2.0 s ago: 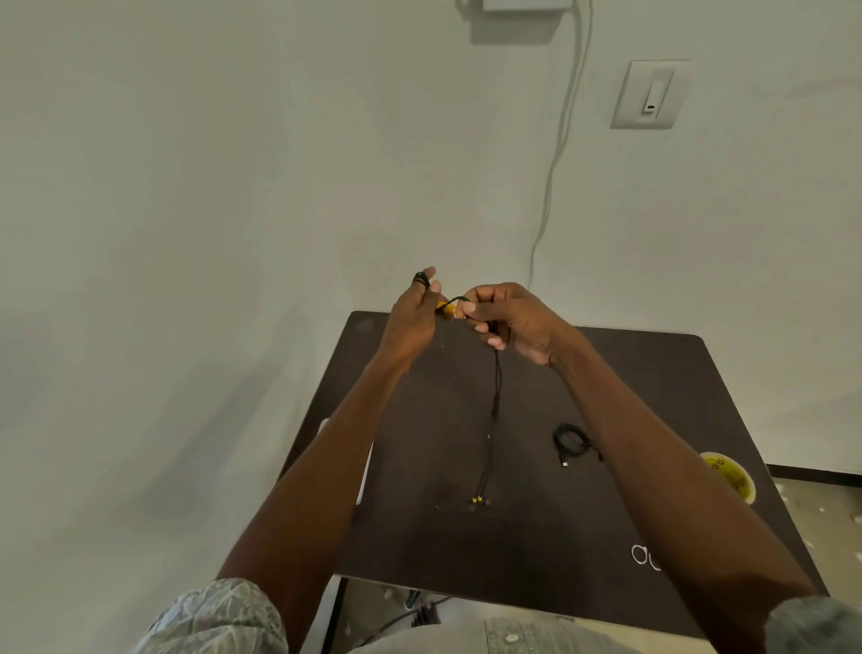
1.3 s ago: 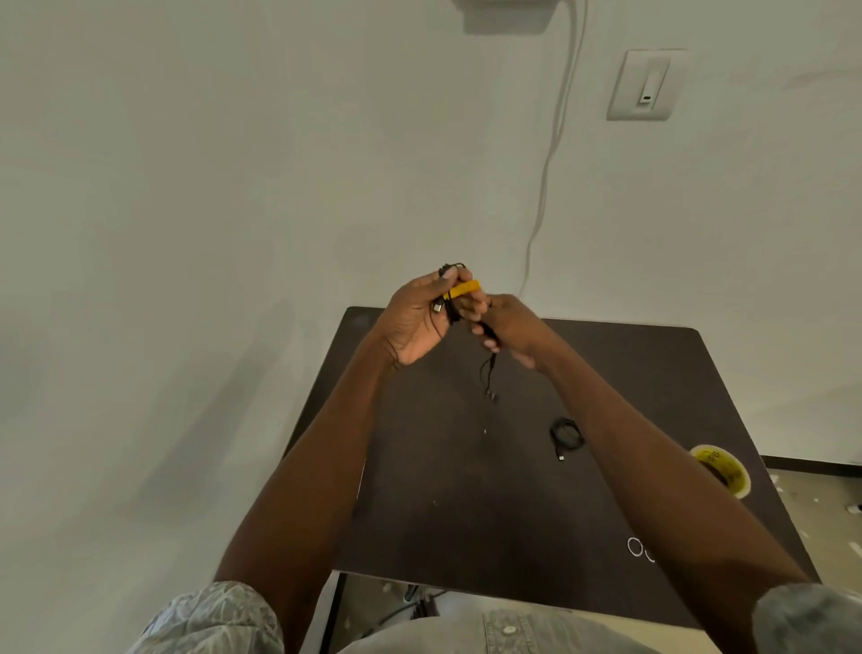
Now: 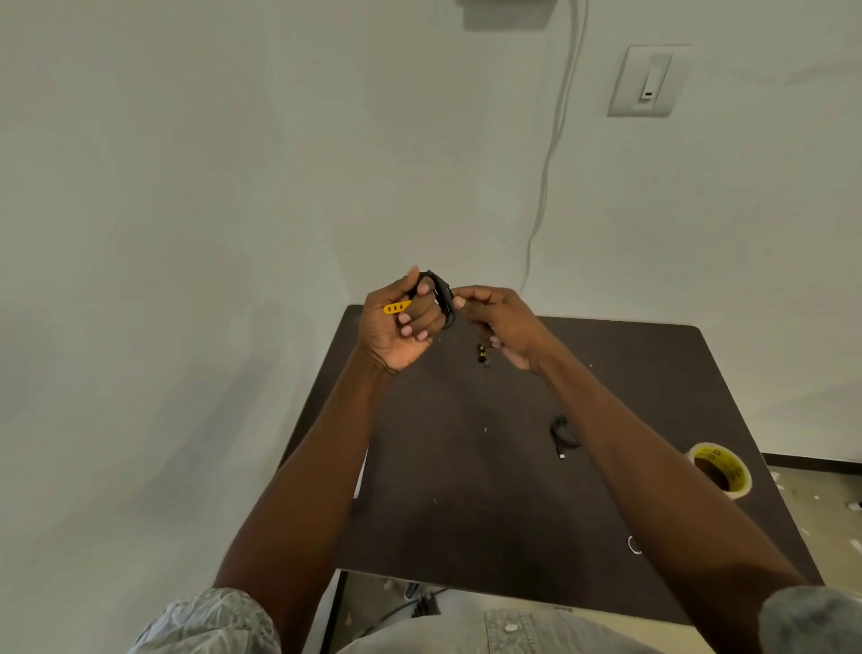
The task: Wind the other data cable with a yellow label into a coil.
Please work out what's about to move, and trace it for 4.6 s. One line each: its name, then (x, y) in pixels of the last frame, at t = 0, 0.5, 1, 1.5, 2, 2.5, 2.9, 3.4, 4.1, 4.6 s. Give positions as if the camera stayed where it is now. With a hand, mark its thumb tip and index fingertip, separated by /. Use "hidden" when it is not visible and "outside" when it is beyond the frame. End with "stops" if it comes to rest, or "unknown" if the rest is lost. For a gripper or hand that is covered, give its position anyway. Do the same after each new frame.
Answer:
black cable with yellow label: (438, 298) (425, 294) (439, 298) (440, 294) (437, 293) (439, 283) (432, 303) (432, 301) (447, 294) (458, 318)
left hand: (424, 272)/(432, 293) (409, 274)/(425, 276) (425, 272)/(429, 293) (427, 271)/(428, 292) (421, 268)/(421, 289) (424, 264)/(430, 291) (433, 280)/(426, 305) (430, 274)/(427, 308) (443, 251)/(447, 286) (463, 306)/(457, 304)
right hand: (457, 301)/(445, 299) (451, 327)/(440, 337) (451, 304)/(438, 318) (456, 286)/(448, 299) (443, 284)/(470, 319) (437, 289)/(443, 306) (436, 278)/(423, 282) (445, 303)/(431, 302) (452, 276)/(452, 293) (456, 303)/(481, 316)

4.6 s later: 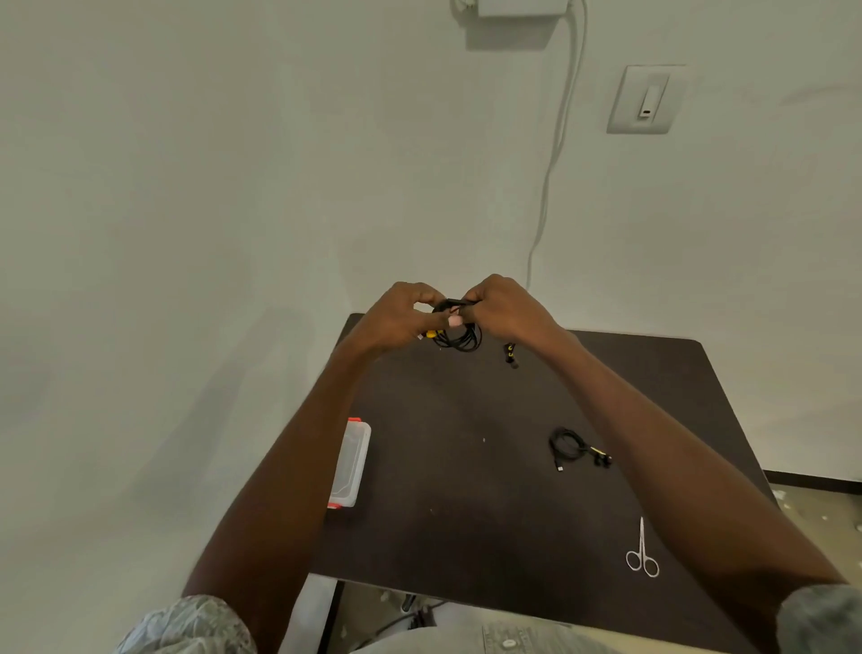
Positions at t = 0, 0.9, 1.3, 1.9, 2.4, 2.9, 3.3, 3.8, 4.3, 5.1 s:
black cable with yellow label: (455, 328) (440, 337) (443, 331) (446, 334) (451, 340) (450, 343) (453, 346) (449, 328) stops
left hand: (460, 316)/(454, 315) (441, 311)/(447, 327) (433, 304)/(443, 315) (443, 307)/(445, 327) (446, 315)/(452, 333) (444, 322)/(454, 333) (446, 324)/(456, 336) (430, 316)/(440, 331) (430, 324)/(429, 328) (431, 318)/(443, 317)
right hand: (453, 313)/(478, 327) (465, 317)/(464, 322) (467, 310)/(466, 314) (466, 320)/(456, 321) (463, 334)/(466, 332) (459, 332)/(477, 353) (462, 342)/(472, 342) (471, 317)/(477, 325) (468, 319)/(466, 323) (483, 333)/(484, 345)

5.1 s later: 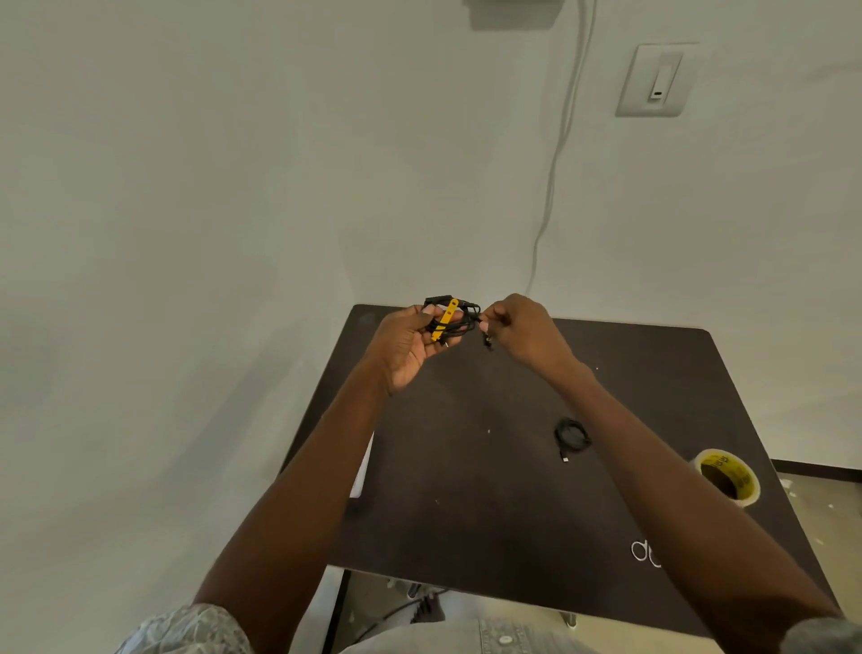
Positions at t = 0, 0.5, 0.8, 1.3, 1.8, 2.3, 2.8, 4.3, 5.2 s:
black cable with yellow label: (451, 318) (452, 318) (456, 318) (459, 325) (464, 315) (462, 304) (467, 299) (462, 371) (481, 426)
left hand: (435, 310)/(448, 309) (435, 314)/(447, 315) (437, 315)/(448, 323) (443, 319)/(456, 331) (451, 317)/(461, 318) (445, 301)/(454, 296) (451, 294)/(461, 292) (443, 370)/(458, 360) (471, 418)/(470, 410)
right hand: (489, 325)/(489, 338) (477, 330)/(470, 320) (466, 323)/(468, 316) (467, 324)/(477, 323) (476, 313)/(474, 309) (481, 304)/(474, 303) (482, 306)/(477, 293) (479, 373)/(460, 364) (477, 408)/(477, 405)

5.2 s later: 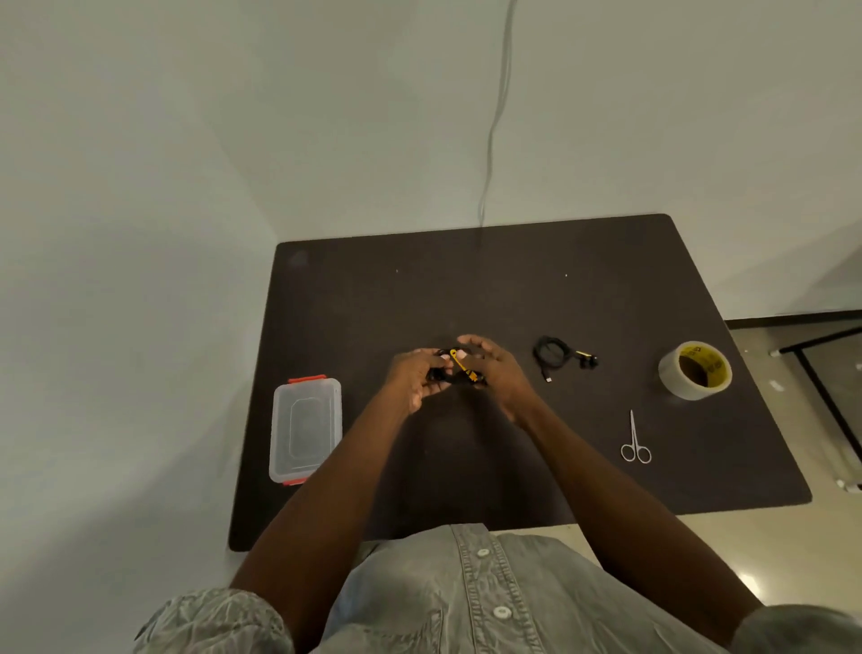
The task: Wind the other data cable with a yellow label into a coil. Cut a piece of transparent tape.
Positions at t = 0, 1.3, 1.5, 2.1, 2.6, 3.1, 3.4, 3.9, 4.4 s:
black cable with yellow label: (458, 365) (458, 375) (459, 374) (457, 379) (454, 377) (446, 379) stops
roll of transparent tape: (695, 371) (695, 371) (695, 371) (695, 371) (695, 371) (695, 371) (695, 371) (694, 369) (670, 362)
left hand: (449, 363)/(447, 355) (448, 371)/(441, 365) (446, 367)/(444, 366) (446, 366)/(438, 371) (431, 363)/(423, 374) (504, 362)/(501, 369) (622, 365)/(626, 380) (653, 372)/(668, 384) (639, 352)/(651, 376)
right hand: (456, 353)/(455, 349) (474, 369)/(471, 364) (466, 366)/(472, 365) (453, 385)/(477, 377) (471, 378)/(491, 374) (575, 363)/(574, 366) (730, 344)/(731, 343) (711, 381)/(710, 396) (691, 385)/(696, 370)

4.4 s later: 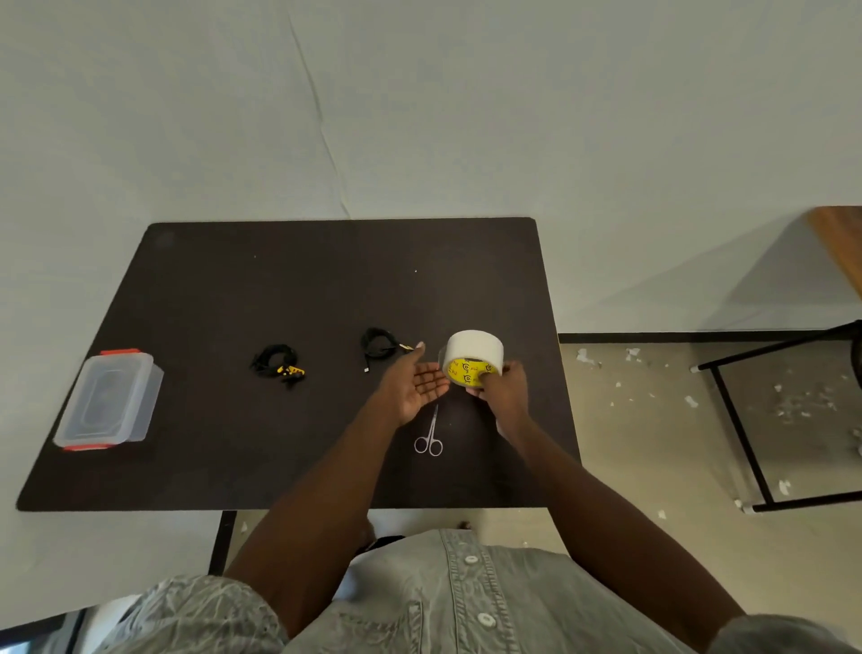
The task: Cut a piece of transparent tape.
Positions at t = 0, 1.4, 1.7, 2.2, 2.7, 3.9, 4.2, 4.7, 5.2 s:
roll of transparent tape: (473, 359) (474, 367) (477, 366) (484, 368) (484, 374) (481, 380) stops
small metal scissors: (430, 436) (430, 436) (430, 436) (430, 436) (430, 436) (457, 430) (472, 440) (480, 435) (456, 425)
left hand: (426, 346)/(442, 371) (440, 378)/(439, 376) (440, 376)/(444, 374) (445, 375)/(446, 372) (447, 378)/(446, 375) (442, 387)/(443, 381) (440, 392)/(440, 387) stops
right hand: (482, 382)/(492, 368) (493, 379)/(492, 367) (495, 377)/(497, 364) (499, 381)/(503, 368) (493, 400)/(502, 393) (445, 455)/(464, 430) (465, 454)/(487, 442) (474, 453)/(485, 439) (456, 427)/(444, 428)

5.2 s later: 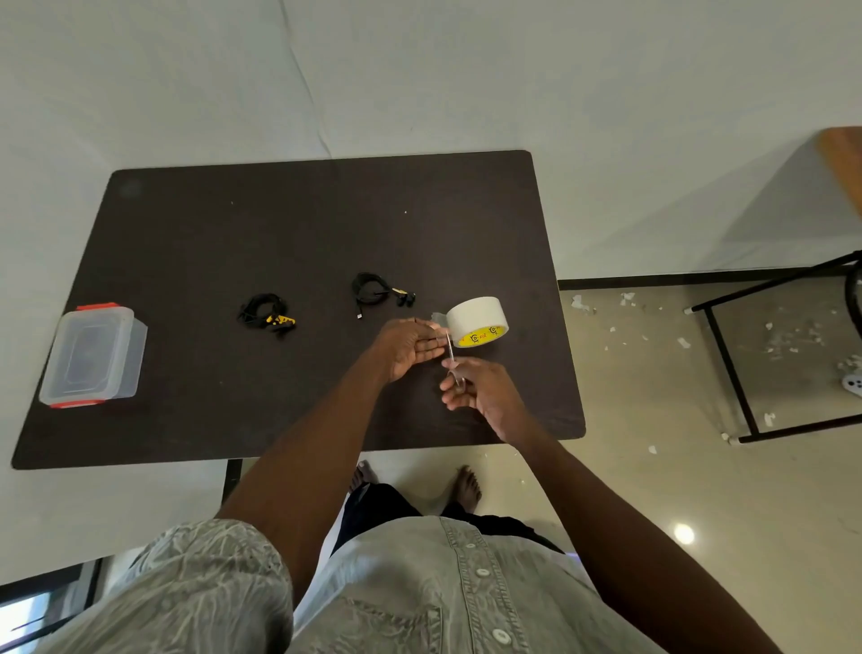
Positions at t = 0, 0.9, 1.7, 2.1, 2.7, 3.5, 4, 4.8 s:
small metal scissors: (454, 364) (458, 369) (456, 355) (458, 354) (458, 354) (457, 352) (459, 349) (457, 338)
left hand: (438, 335)/(439, 330) (440, 330)/(446, 331) (446, 331)/(451, 332) stops
right hand: (454, 365)/(442, 367) (445, 384)/(446, 383) (449, 361)/(437, 373) (449, 359)/(440, 369) (449, 365)/(444, 373) (451, 355)/(441, 377) (453, 352)/(445, 374) (449, 341)/(444, 362)

